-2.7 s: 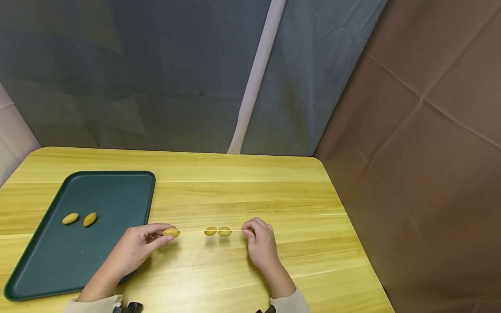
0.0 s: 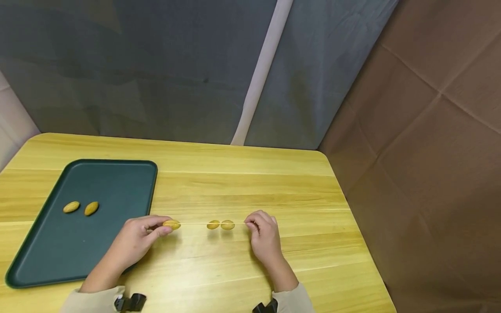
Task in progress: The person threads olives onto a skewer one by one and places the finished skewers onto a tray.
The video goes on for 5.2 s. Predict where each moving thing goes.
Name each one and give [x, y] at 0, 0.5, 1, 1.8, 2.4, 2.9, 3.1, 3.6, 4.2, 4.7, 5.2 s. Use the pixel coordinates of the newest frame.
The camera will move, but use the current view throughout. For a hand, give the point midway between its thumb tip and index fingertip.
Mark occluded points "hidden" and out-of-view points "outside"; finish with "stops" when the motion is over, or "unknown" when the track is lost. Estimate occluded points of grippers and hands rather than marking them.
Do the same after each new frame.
yellow olive: [171, 224] [175, 224] [176, 223] [175, 223] [175, 224] [178, 227] [180, 228] [185, 230] [188, 231] [191, 228] [197, 224]
left hand: [164, 224] [168, 224] [170, 225] [169, 223] [169, 224] [171, 226] [173, 228] [179, 230] [183, 231] [169, 229] [68, 204]

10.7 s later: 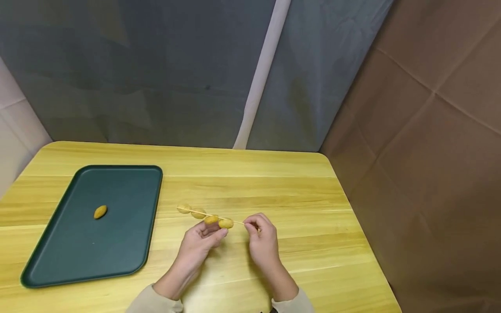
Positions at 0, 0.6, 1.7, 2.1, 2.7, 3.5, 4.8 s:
yellow olive: [198, 213] [191, 226] [197, 213] [197, 213] [196, 217] [196, 214] [204, 219]
yellow olive: [184, 209] [176, 223] [183, 209] [183, 208] [180, 212] [181, 209] [176, 213]
left hand: [216, 226] [218, 228] [211, 223] [203, 217] [207, 220] [202, 217] [200, 219]

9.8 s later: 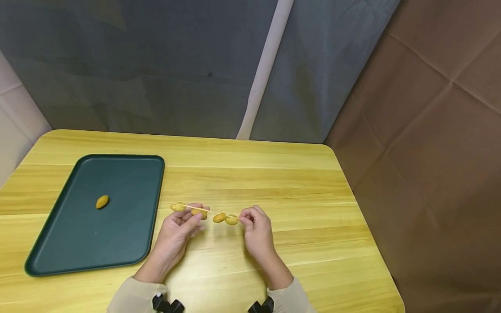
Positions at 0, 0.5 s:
yellow olive: [200, 213] [183, 210]
yellow olive: [178, 207] [188, 204]
left hand: [193, 211] [179, 204]

